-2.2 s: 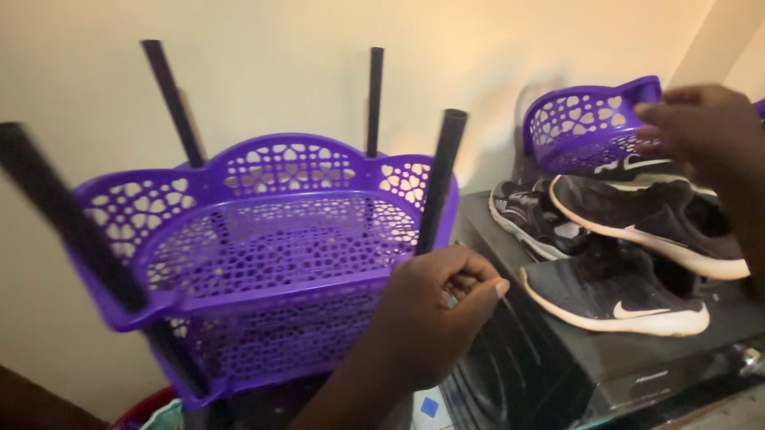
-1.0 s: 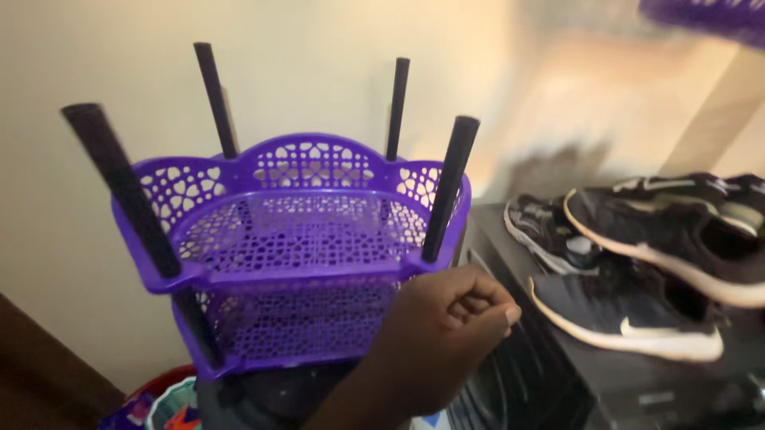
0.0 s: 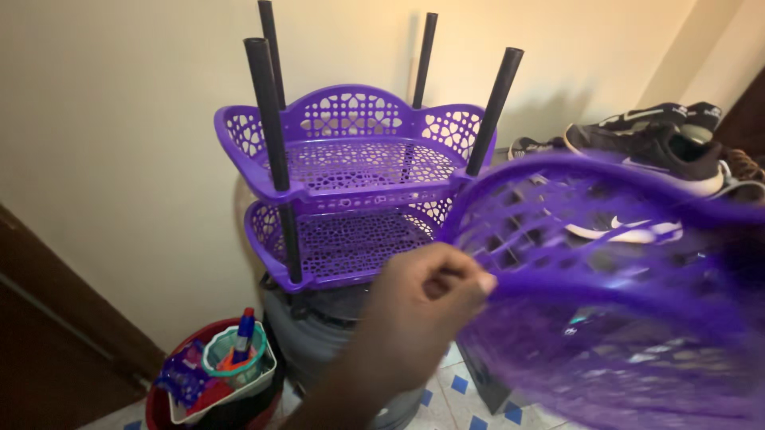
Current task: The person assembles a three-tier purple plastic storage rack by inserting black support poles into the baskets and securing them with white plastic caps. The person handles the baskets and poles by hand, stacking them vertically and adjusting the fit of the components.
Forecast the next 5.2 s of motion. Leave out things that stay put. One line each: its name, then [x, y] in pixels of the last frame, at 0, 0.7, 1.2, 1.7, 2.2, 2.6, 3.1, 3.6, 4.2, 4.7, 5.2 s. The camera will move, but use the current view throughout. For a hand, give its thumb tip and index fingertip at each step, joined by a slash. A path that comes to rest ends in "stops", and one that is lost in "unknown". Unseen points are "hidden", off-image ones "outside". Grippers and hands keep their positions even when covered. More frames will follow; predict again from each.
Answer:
purple plastic basket with white caps: [616, 293] [537, 336] [553, 343] [517, 332] [527, 328] [571, 322] [551, 333] [532, 362] [537, 351] [535, 352] [504, 332]
left hand: [488, 285]/[484, 294] [544, 302]/[505, 275] [600, 312]/[575, 295] [636, 270]/[599, 264] [601, 221]/[542, 217] [601, 202]/[558, 179] [596, 237]/[534, 200] [511, 231]/[497, 246] [485, 246]/[482, 275] [468, 251]/[471, 272] [352, 246]/[383, 251]
right hand: [682, 227]/[687, 221] [530, 247]/[551, 253] [565, 226]/[543, 243] [542, 238]/[524, 214] [535, 173]/[515, 189] [576, 128]/[555, 197] [544, 139]/[545, 238] [527, 229]/[509, 259] [520, 198]/[526, 263] [525, 225]/[499, 263] [562, 302]/[580, 305]

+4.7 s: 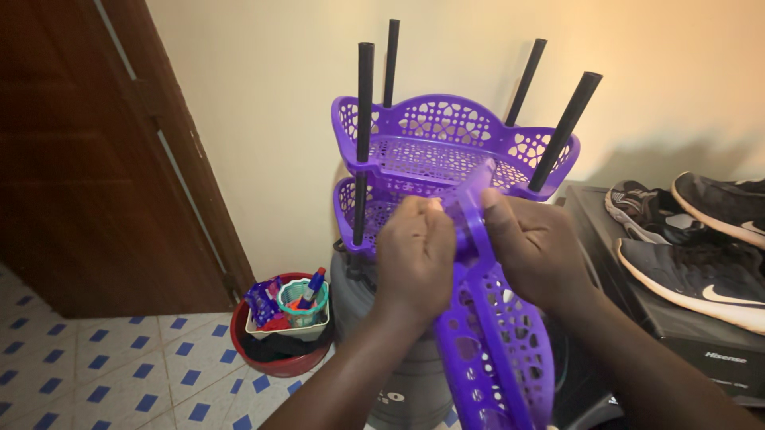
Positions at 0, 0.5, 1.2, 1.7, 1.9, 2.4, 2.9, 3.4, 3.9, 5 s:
purple plastic basket with white caps: [490, 320] [467, 293] [478, 287] [446, 331] [449, 347] [457, 347] [460, 338] [464, 310] [474, 306] [474, 299]
black support pole: [564, 133] [564, 133] [564, 133] [564, 133] [564, 133] [564, 133] [564, 133] [580, 121] [584, 111] [598, 94]
left hand: [438, 205]/[445, 229] [357, 176]/[382, 193] [450, 211]/[450, 121] [422, 239]/[403, 213] [439, 245]/[400, 245] [449, 258]/[397, 263] [449, 270]/[402, 269] [498, 240]/[480, 160] [500, 226]/[466, 180] [510, 229]/[464, 187]
right hand: [495, 203]/[479, 237] [572, 327]/[595, 340] [546, 420]/[540, 415] [558, 390]/[537, 379] [556, 299]/[547, 296] [536, 186]/[559, 183] [522, 178]/[541, 175] [537, 170]/[539, 170] [550, 110]/[541, 131] [555, 105]/[549, 112]

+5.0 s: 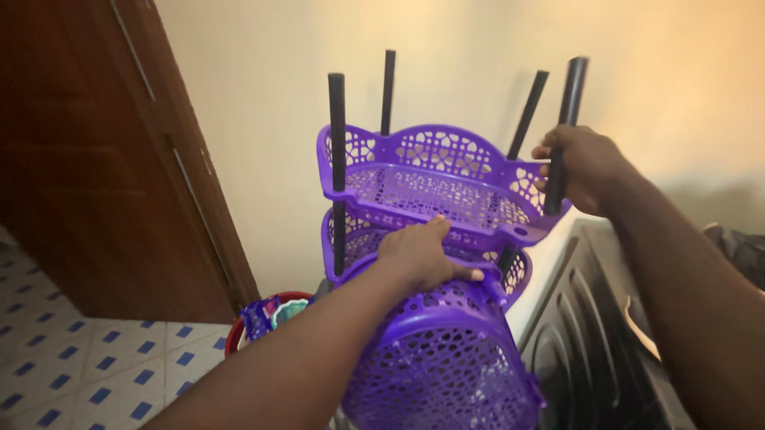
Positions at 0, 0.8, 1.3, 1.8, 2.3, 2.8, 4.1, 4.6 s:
purple plastic basket with white caps: [436, 358] outside [312, 411] outside outside outside outside outside
black support pole: [565, 136] [481, 383] outside outside outside outside outside outside
left hand: [480, 280]/[439, 226] [415, 363]/[428, 332] [332, 298]/[347, 296] [361, 339]/[375, 325] outside/[394, 328] outside/[341, 382] [188, 389]/[239, 361] outside
right hand: [543, 141]/[537, 148] [520, 412]/[526, 375] [538, 428]/[542, 377] outside/[537, 421] outside outside [483, 376]/[496, 392] [461, 373]/[491, 387]

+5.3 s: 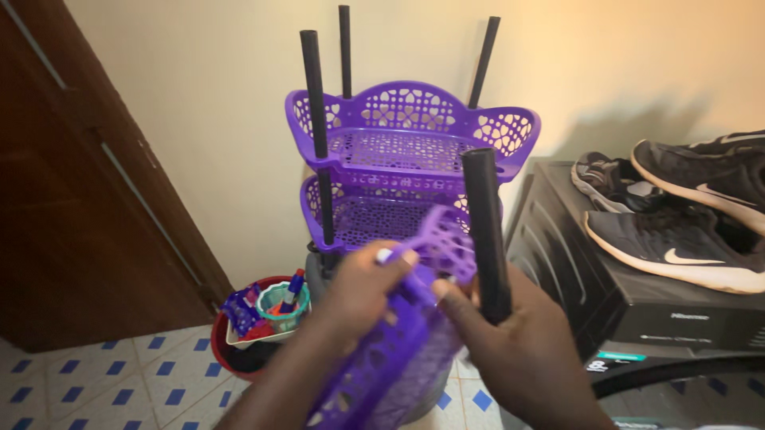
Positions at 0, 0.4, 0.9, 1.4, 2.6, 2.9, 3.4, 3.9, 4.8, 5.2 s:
purple plastic basket with white caps: [394, 334] [368, 322] [371, 316] [376, 315] [350, 299] [390, 305] [430, 308] [420, 229] [689, 8] [597, 5]
black support pole: [489, 251] [462, 321] [467, 312] [451, 304] [454, 283] [523, 301] [609, 319] [641, 257] [725, 98] [578, 93]
left hand: [409, 257]/[415, 262] [373, 215]/[381, 213] [379, 209]/[386, 211] [393, 220]/[394, 218] [375, 185]/[368, 179] [482, 212]/[440, 181] [650, 264]/[585, 219] outside/[711, 162] outside [487, 172]/[479, 164]
right hand: [443, 303]/[459, 301] [479, 361]/[479, 324] [483, 347]/[494, 324] [467, 340]/[475, 312] [591, 251]/[548, 291] [531, 301]/[540, 273] [594, 330]/[599, 283] outside/[681, 182] outside/[738, 67] outside/[630, 32]

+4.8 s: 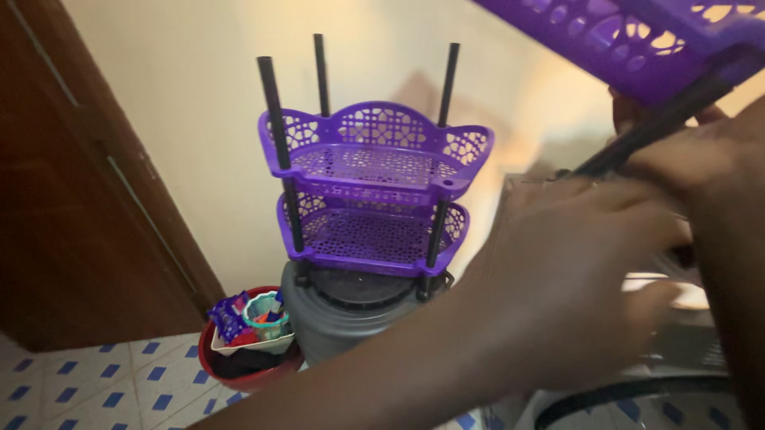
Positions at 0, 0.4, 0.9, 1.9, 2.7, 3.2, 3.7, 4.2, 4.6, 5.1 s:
purple plastic basket with white caps: [622, 42] [535, 33] [413, 19] [387, 20] [379, 26] stops
black support pole: [651, 129] [538, 117] [489, 109] [471, 110] [476, 124] stops
left hand: [672, 318]/[681, 258] [437, 192]/[433, 183] [443, 167]/[437, 153] [450, 169]/[450, 155] [456, 172]/[456, 162] [455, 180]/[453, 168] [454, 174]/[453, 161] [455, 183]/[445, 159] stops
right hand: [759, 84]/[675, 99] [634, 28]/[584, 60] [536, 14]/[520, 49] [504, 23]/[488, 41] [531, 44]/[497, 82] [461, 154]/[467, 143] [457, 153]/[469, 149] [450, 164]/[452, 145] [448, 165]/[456, 158] [454, 166]/[456, 156]

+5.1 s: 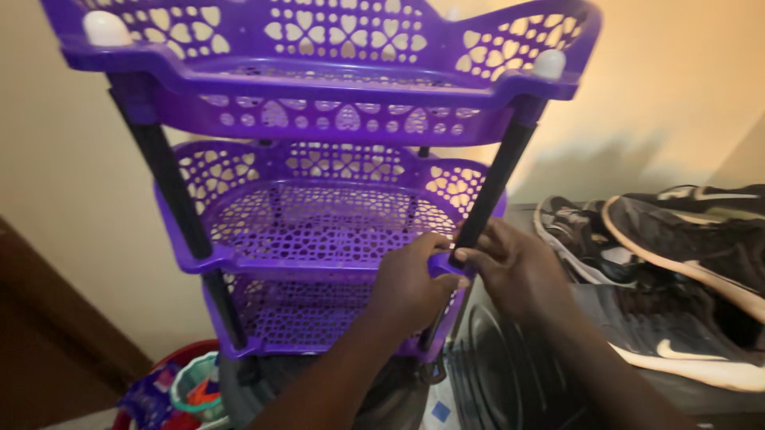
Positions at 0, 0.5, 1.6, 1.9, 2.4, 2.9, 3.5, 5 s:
purple plastic basket with white caps: [329, 67] [329, 67] [329, 67] [329, 67] [329, 67] [315, 69] [297, 67] [315, 63]
left hand: [465, 285]/[447, 249] [468, 287]/[447, 250] [471, 287]/[450, 252] [467, 289]/[451, 255] [207, 167]/[192, 169] [180, 101]/[136, 78] [167, 97]/[149, 81] [32, 46]/[93, 90]
right hand: [462, 258]/[460, 236] [470, 242]/[461, 211] [460, 247]/[466, 218] [466, 253]/[470, 235] [426, 224]/[447, 246] [268, 39]/[252, 73] [252, 48]/[249, 67] [435, 195]/[383, 189]

